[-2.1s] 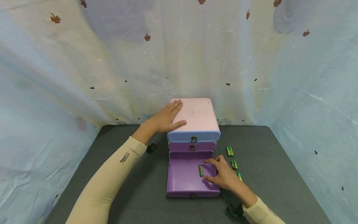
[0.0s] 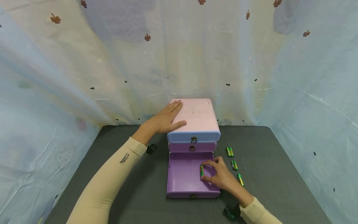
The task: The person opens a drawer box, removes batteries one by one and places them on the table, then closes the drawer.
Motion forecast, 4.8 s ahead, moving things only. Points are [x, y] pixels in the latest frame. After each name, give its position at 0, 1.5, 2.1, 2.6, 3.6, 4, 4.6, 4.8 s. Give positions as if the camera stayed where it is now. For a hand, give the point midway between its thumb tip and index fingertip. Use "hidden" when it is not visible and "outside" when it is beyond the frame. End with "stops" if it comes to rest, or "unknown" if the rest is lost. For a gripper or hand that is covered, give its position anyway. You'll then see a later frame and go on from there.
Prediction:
green and yellow battery: [202, 171] [212, 168] [220, 169] [227, 174] [236, 181] stops
right hand: [200, 173] [209, 169] [218, 170] [225, 175] [233, 183] stops

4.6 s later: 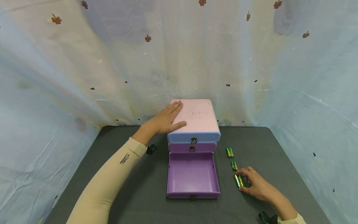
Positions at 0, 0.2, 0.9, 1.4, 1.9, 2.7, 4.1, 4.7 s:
right hand: [234, 184] [235, 183] [232, 180] [227, 175] [218, 176] [205, 194] [197, 207] [195, 208]

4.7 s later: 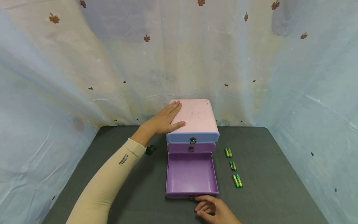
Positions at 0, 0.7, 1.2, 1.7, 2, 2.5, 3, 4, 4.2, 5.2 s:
purple drawer with ring handle: [191, 177] [191, 177] [191, 176] [191, 177] [191, 176] [191, 176] [192, 174] [191, 168] [191, 167] [191, 163]
right hand: [194, 208] [193, 207] [191, 206] [189, 207] [188, 207] [189, 205] [189, 201] [188, 186] [188, 184] [188, 174]

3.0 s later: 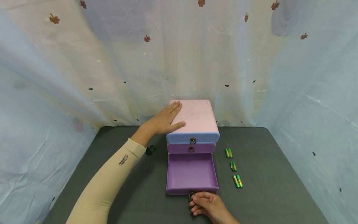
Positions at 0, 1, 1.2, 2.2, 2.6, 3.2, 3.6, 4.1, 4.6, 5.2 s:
purple drawer with ring handle: [192, 174] [191, 169] [191, 168] [191, 164] [191, 162] [191, 160] stops
right hand: [190, 201] [188, 187] [188, 184] [188, 175] [188, 171] [188, 168] stops

